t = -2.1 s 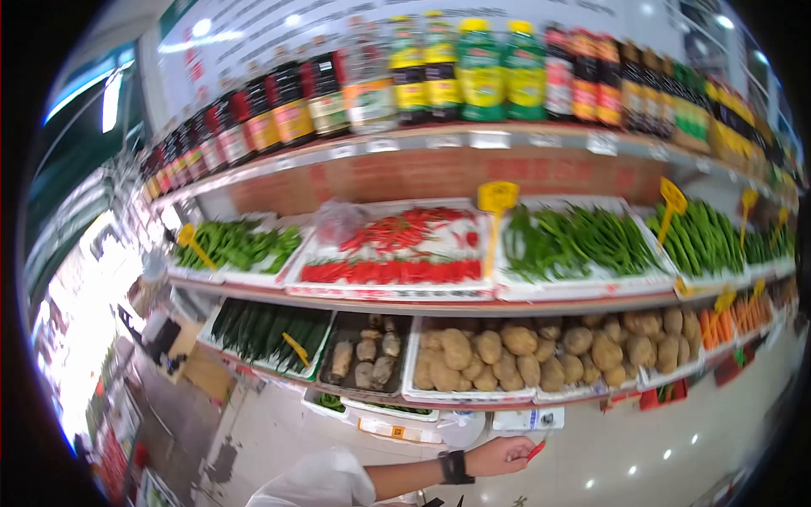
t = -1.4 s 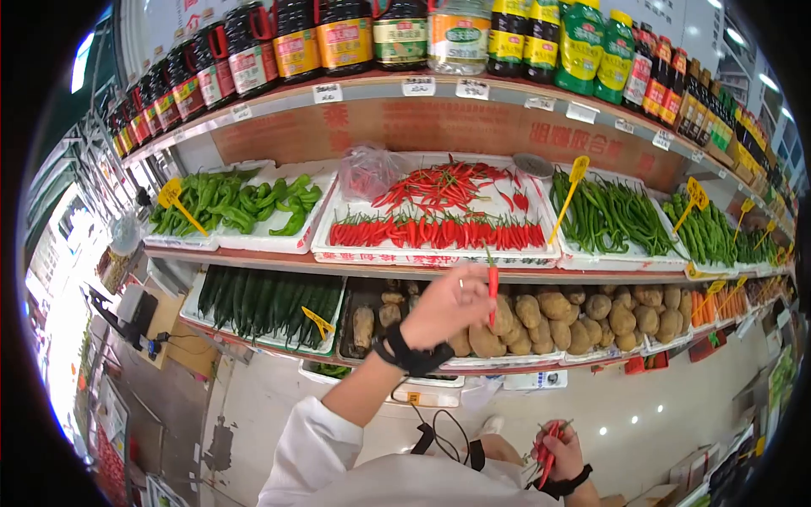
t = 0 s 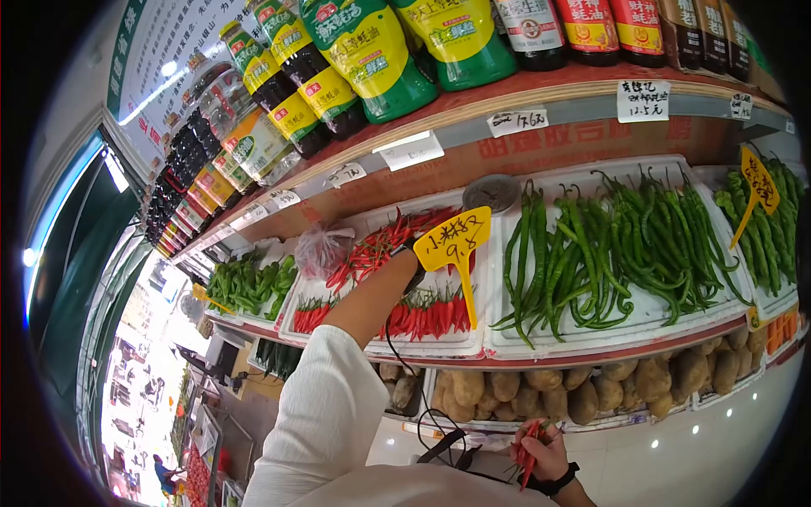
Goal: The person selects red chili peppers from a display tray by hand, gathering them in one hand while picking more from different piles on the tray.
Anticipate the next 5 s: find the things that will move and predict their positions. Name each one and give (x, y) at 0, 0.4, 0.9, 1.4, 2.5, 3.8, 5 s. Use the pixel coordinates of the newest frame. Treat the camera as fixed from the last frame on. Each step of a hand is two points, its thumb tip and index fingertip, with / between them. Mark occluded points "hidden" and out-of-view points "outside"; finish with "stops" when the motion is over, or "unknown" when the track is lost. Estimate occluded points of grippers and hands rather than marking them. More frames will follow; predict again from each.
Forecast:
bunch of red chili peppers: (527, 452) (506, 441) (486, 438) (492, 440) (496, 438) (361, 405) (455, 414)
left hand: (440, 224)/(464, 227) (409, 288)/(410, 283) (416, 259)/(414, 253) (455, 245)/(450, 252) (448, 250)/(438, 251) (348, 405)/(350, 388) (455, 242)/(461, 241)
right hand: (525, 440)/(526, 427) (503, 429)/(507, 415) (485, 425)/(490, 411) (493, 426)/(497, 414) (497, 422)/(502, 409) (367, 390)/(373, 377) (453, 403)/(456, 389)

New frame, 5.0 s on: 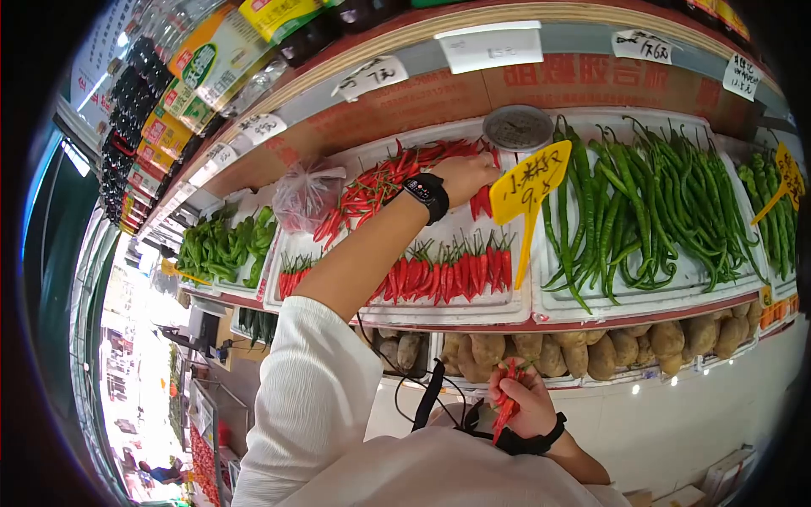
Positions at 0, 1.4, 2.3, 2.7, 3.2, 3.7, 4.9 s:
bunch of red chili peppers: (508, 397) (474, 390) (502, 386) (514, 385) (490, 373) (505, 370) (506, 386)
left hand: (486, 181)/(491, 181) (463, 397)/(463, 378) (463, 194)/(459, 191) (462, 191)/(461, 189) (459, 342)/(459, 324) (465, 351)/(467, 335) (462, 182)/(459, 185)
right hand: (505, 384)/(505, 366) (480, 358)/(480, 351) (505, 367)/(507, 366) (515, 366)/(516, 362) (494, 360)/(497, 353) (518, 350)/(518, 341) (509, 366)/(499, 365)

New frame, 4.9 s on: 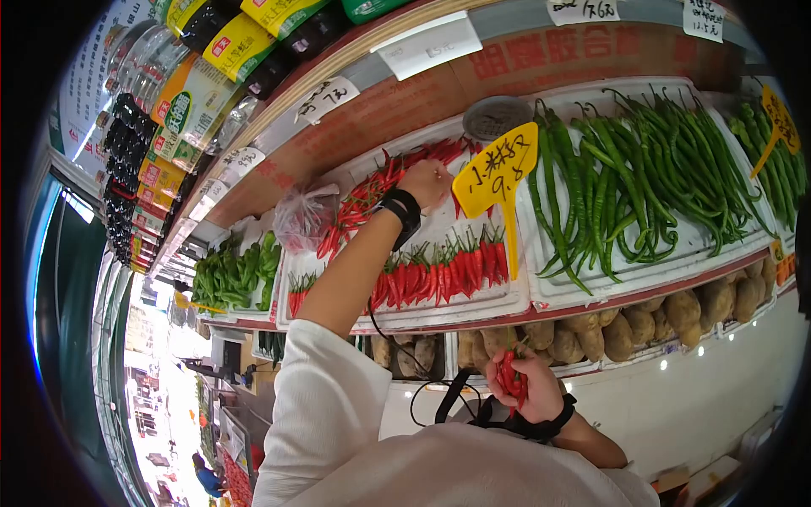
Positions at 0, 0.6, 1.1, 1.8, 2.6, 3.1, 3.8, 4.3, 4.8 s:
bunch of red chili peppers: (511, 378) (482, 364) (490, 392) (491, 368) (390, 372) (348, 370) (343, 387) (340, 394) (348, 402)
single red chili pepper: hidden hidden hidden hidden hidden hidden (412, 316) (454, 259) hidden
left hand: (449, 181)/(447, 185) (476, 336)/(468, 328) (453, 169)/(450, 171) (418, 268)/(424, 258) (352, 390)/(362, 367) (353, 370)/(362, 361) (331, 372)/(336, 368) (330, 379)/(334, 375) (357, 391)/(370, 391)
right hand: (512, 357)/(502, 358) (480, 346)/(482, 335) (485, 375)/(481, 360) (487, 355)/(485, 342) (360, 389)/(341, 368) (343, 383)/(333, 356) (413, 324)/(414, 315) (452, 262)/(462, 256) (345, 401)/(344, 388)

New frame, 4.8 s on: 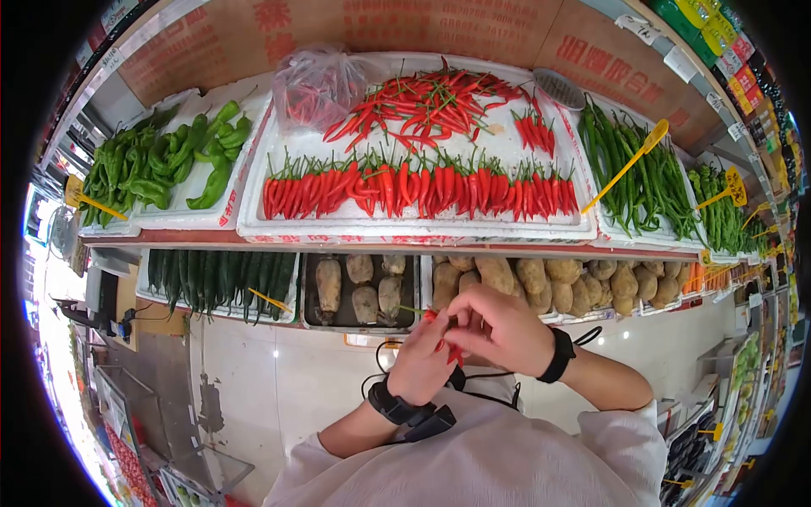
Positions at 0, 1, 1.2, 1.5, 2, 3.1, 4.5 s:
bunch of red chili peppers: (444, 340) (445, 344) (445, 343) (443, 340) (460, 345) (441, 333) (448, 335)
left hand: (451, 322)/(464, 320) (444, 324)/(453, 326) (443, 324)/(453, 327) (441, 324)/(452, 324) (469, 338)/(482, 337) (450, 337)/(464, 340) (472, 338)/(488, 328)
right hand: (458, 336)/(457, 314) (557, 154)/(558, 153) (547, 157)/(547, 154) (544, 156)/(545, 154) (477, 347)/(470, 323) (506, 344)/(497, 333) (472, 322)/(467, 309)

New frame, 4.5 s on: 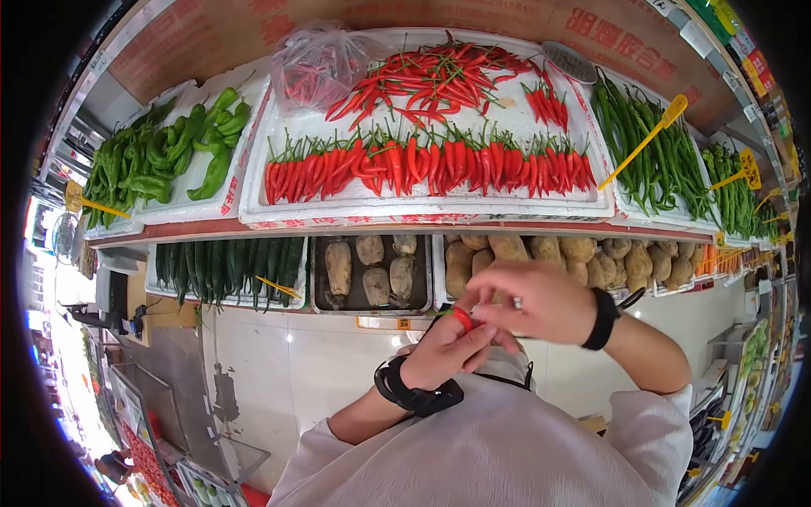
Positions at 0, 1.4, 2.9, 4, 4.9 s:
bunch of red chili peppers: (463, 319) (433, 322) hidden hidden hidden
left hand: (488, 323)/(505, 312) (463, 321)/(477, 303) (602, 204)/(595, 179) (550, 185)/(552, 157) (461, 89)/(413, 54)
right hand: (488, 307)/(483, 292) (577, 158)/(578, 153) (636, 258)/(642, 219) (638, 277)/(638, 264) (640, 282)/(638, 273)

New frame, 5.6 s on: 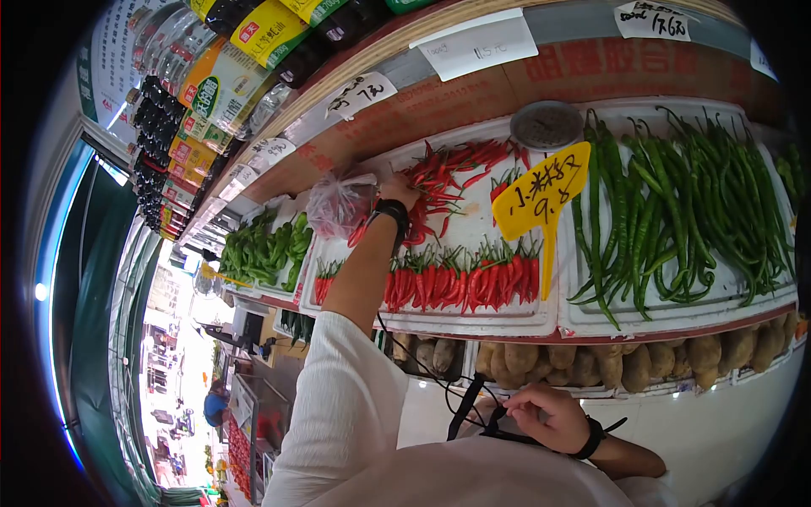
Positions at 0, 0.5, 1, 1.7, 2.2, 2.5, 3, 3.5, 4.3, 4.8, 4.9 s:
handful of red chili peppers: hidden (377, 175) (361, 178) (357, 191) (426, 312) (397, 322) (420, 331) (468, 379) (493, 357) (489, 392) (483, 399)
left hand: (418, 190)/(405, 181) (377, 163)/(371, 160) (354, 156)/(349, 156) (346, 151)/(346, 156) (416, 290)/(417, 280) (384, 305)/(390, 297) (404, 315)/(408, 305) (464, 379)/(464, 369) (471, 348)/(472, 331) (439, 378)/(442, 367) (455, 388)/(457, 377)
right hand: (518, 414)/(510, 406) (519, 415)/(511, 407) (514, 417)/(506, 411) (499, 404)/(491, 387) (437, 364)/(437, 325) (455, 374)/(446, 361) (455, 389)/(453, 370) (490, 364)/(473, 357) (496, 355)/(486, 346) (489, 398)/(481, 374) (479, 410)/(474, 388)

